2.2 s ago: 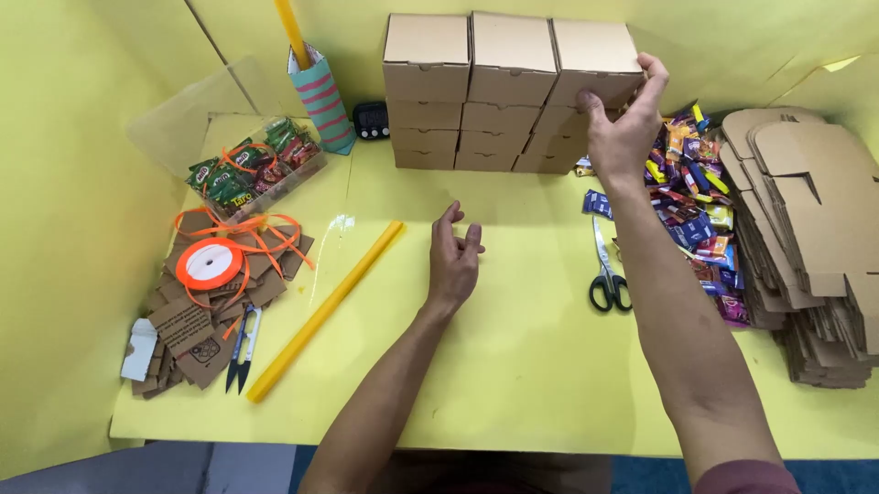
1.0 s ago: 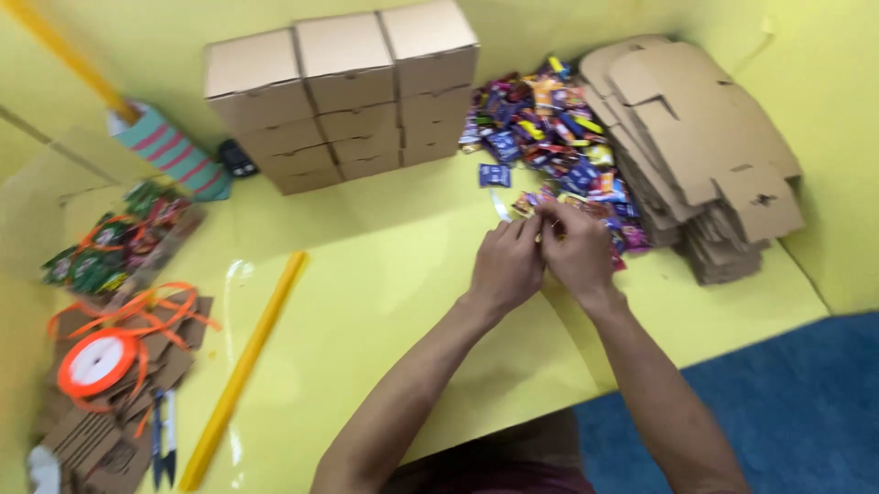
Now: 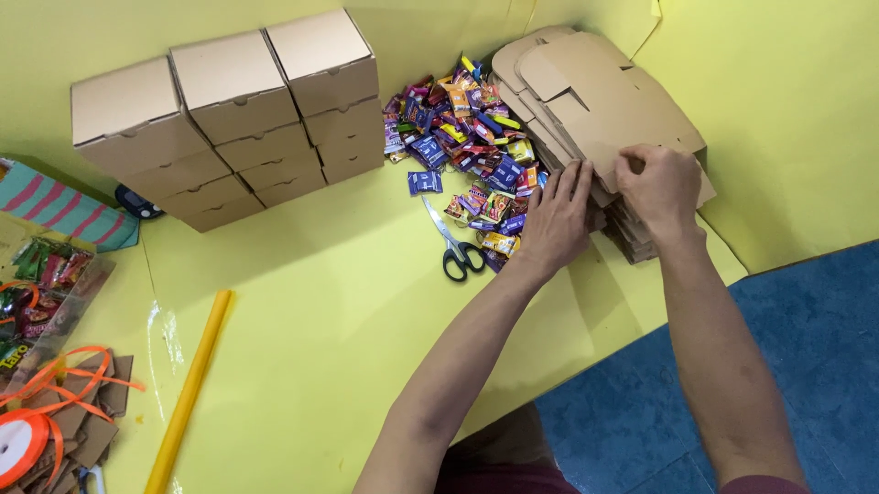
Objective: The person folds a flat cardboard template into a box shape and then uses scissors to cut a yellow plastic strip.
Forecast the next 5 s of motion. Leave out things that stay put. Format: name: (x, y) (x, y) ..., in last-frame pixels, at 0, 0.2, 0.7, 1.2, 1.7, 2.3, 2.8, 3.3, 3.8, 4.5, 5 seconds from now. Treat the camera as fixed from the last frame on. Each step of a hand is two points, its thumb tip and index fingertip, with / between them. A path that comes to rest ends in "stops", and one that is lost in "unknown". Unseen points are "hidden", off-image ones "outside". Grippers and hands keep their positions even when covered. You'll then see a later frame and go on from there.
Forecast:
flat brown cardboard box template: (615, 110) (605, 109) (615, 102) (642, 97) (561, 141) (339, 300) (325, 302) (333, 317) (339, 319) stops
left hand: (586, 222)/(588, 163) (577, 219)/(579, 162) (584, 216)/(586, 157) (572, 227)/(585, 160) (576, 221)/(583, 180) (253, 294)/(336, 267) (307, 324)/(268, 317) (300, 337)/(248, 321) (313, 316)/(296, 276) (314, 317)/(294, 269) (317, 318)/(296, 268)
right hand: (615, 153)/(621, 152) (589, 169)/(606, 148) (618, 149)/(620, 134) (640, 137)/(646, 99) (565, 198)/(557, 165) (360, 372)/(355, 306) (304, 375)/(317, 321) (339, 320)/(334, 270) (330, 336)/(329, 263) stops

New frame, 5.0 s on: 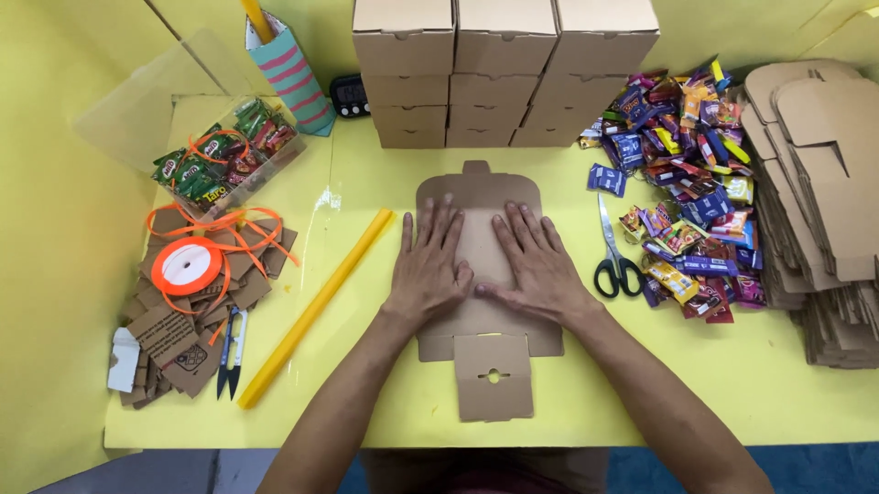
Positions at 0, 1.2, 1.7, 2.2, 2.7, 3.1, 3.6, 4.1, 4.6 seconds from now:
left hand: (464, 269)/(462, 214) (507, 304)/(496, 256) (498, 285)/(492, 244) (504, 294)/(506, 289) (524, 324)/(514, 296) (522, 305)/(514, 255) (524, 306)/(513, 252) (478, 273)/(495, 256) (407, 358)/(426, 302)
right hand: (475, 291)/(495, 220) (544, 268)/(550, 258) (536, 351)/(524, 296) (527, 337)/(526, 310) (533, 311)/(530, 294) (532, 293)/(537, 251) (530, 292)/(527, 258) (521, 331)/(517, 316) (518, 325)/(502, 299)

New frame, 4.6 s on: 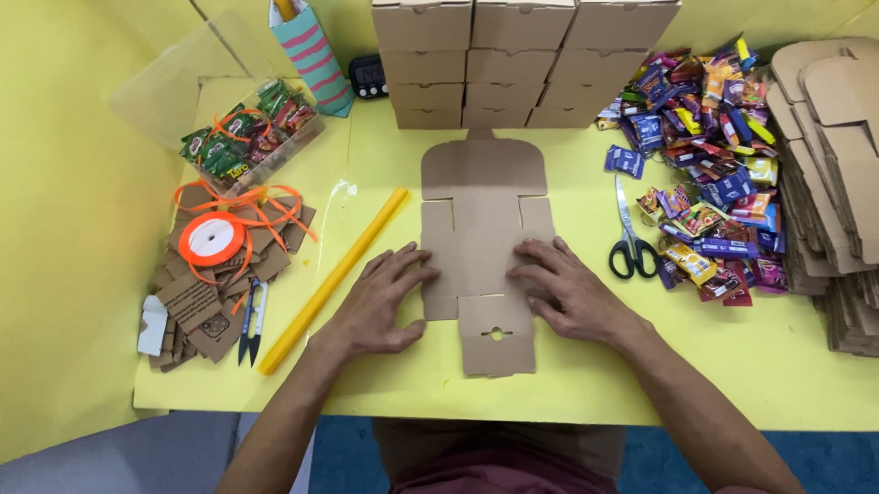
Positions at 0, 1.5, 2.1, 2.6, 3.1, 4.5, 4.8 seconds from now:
flat brown cardboard box template: (488, 246) (484, 245) (487, 246) (479, 256) (487, 256) (508, 231) (505, 231)
left hand: (417, 330)/(437, 276) (438, 278)/(428, 245) (439, 315)/(443, 271) (434, 304)/(439, 256) (431, 297)/(454, 243) (473, 289)/(465, 244) (471, 278)/(438, 217)
right hand: (528, 302)/(512, 276) (515, 318)/(505, 276) (547, 269)/(548, 240) (550, 277)/(530, 259) (536, 293)/(517, 279) (539, 261)/(547, 222) (526, 258)/(548, 218)

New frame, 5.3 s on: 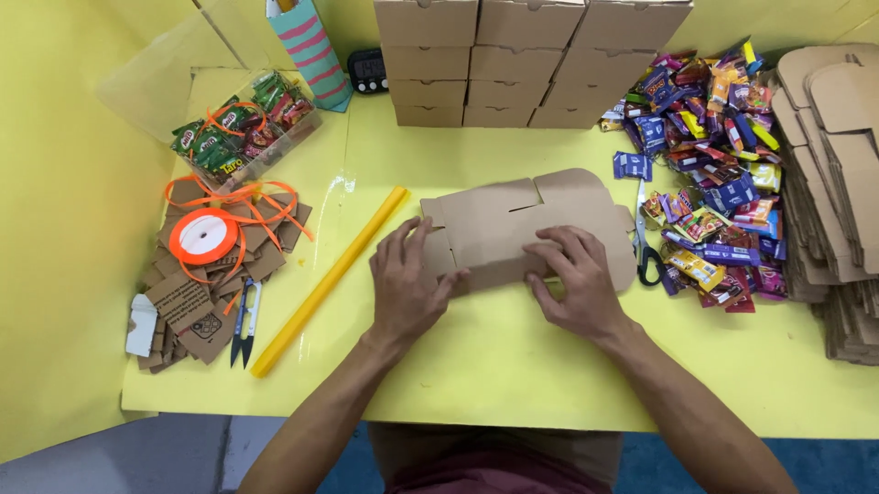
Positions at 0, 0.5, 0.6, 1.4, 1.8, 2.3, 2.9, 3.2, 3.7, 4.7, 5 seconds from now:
flat brown cardboard box template: (511, 236) (515, 244) (512, 242) (510, 243) (507, 248) (508, 250) (499, 253) (490, 254) (505, 248) stops
left hand: (468, 274)/(429, 221) (464, 234)/(428, 189) (464, 237)/(431, 182) (439, 227)/(449, 191) (457, 244)/(457, 228) (462, 257)/(460, 237) (433, 241)/(428, 236) (422, 267)/(427, 244) (487, 294)/(464, 235) (449, 258)/(464, 243) (437, 316)/(468, 289)
right hand: (528, 275)/(523, 250) (523, 280)/(526, 277) (532, 260)/(530, 245) (513, 238)/(498, 185) (513, 236)/(506, 220) (509, 248)/(506, 233) (507, 333)/(522, 275) (529, 310)/(530, 285) (553, 258)/(566, 211) (585, 281)/(555, 234) (568, 321)/(542, 276)

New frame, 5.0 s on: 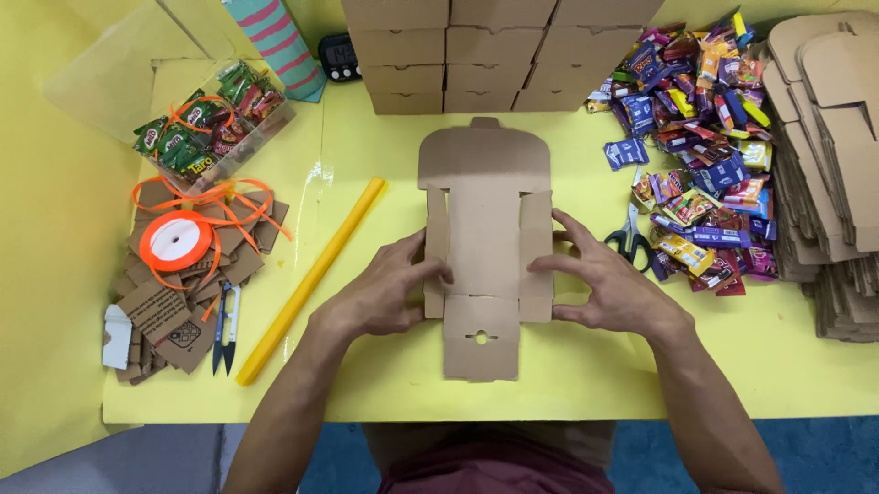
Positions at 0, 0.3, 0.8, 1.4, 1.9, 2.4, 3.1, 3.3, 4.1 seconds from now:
flat brown cardboard box template: (483, 243) (481, 239) (481, 236) (480, 237) (480, 235) (481, 236) (480, 231) (483, 228) (482, 214)
left hand: (422, 313)/(453, 283) (417, 305)/(441, 279) (409, 305)/(435, 282) (434, 332)/(443, 290) (431, 316)/(438, 293) (442, 321)/(445, 289) (436, 307)/(447, 282) (442, 297)/(451, 279) (465, 289)/(441, 281)
right hand: (556, 312)/(528, 267) (550, 302)/(530, 271) (539, 298)/(531, 276) (538, 297)/(530, 271) (532, 298)/(516, 271) (524, 316)/(509, 279) (516, 286)/(510, 286) (509, 284)/(512, 287) (510, 287)/(522, 280)

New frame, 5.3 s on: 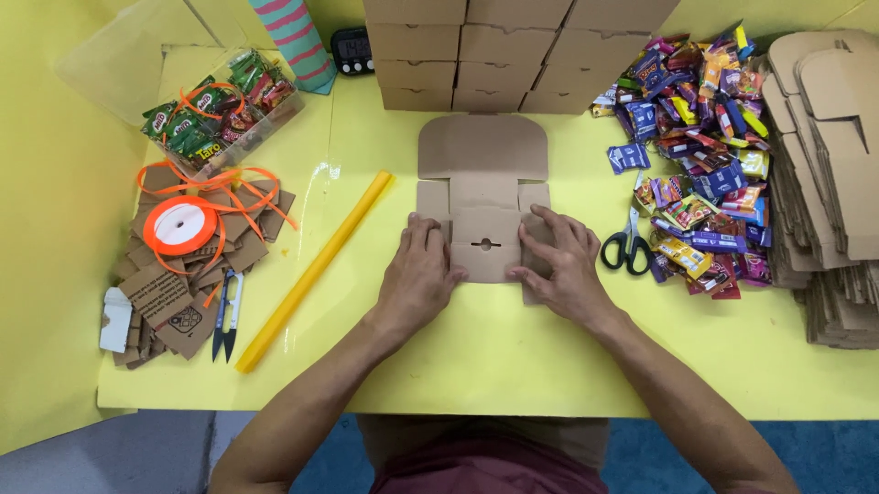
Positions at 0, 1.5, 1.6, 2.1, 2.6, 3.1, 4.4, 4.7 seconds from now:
left hand: (465, 274)/(443, 261) (466, 271)/(458, 238) (466, 271)/(458, 238) (468, 279)/(458, 237) (469, 279)/(461, 230) (472, 277)/(441, 204) (477, 264)/(483, 261) (476, 266)/(480, 265)
right hand: (508, 274)/(519, 233) (506, 273)/(512, 223) (506, 276)/(511, 226) (504, 279)/(508, 226) (500, 277)/(508, 224) (505, 272)/(531, 206) (507, 269)/(501, 269) (512, 267)/(504, 270)

